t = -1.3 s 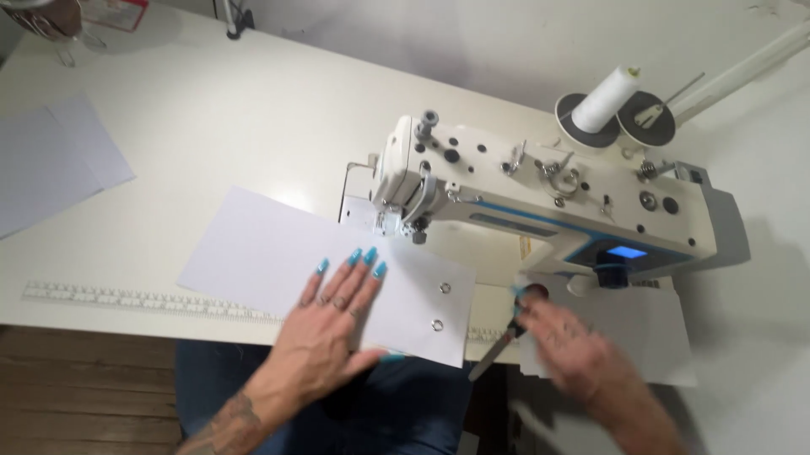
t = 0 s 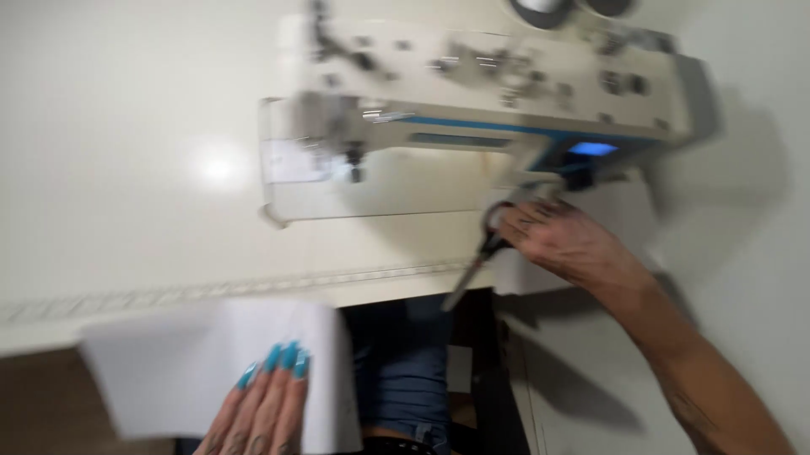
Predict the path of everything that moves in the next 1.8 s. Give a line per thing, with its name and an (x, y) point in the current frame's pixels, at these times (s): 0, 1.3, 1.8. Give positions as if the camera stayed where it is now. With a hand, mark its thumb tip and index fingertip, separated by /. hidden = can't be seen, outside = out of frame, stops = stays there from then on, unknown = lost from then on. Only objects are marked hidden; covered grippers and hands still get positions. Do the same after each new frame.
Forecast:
white fabric piece with metal eyelets: (225, 369) (191, 385) (186, 385)
black-handled scissors: (485, 253) (418, 311) (347, 311)
left hand: (292, 413)/(300, 362) (211, 434)/(222, 402) (214, 432)/(226, 406)
right hand: (522, 234)/(503, 225) (427, 349)/(428, 344) (352, 348)/(376, 324)

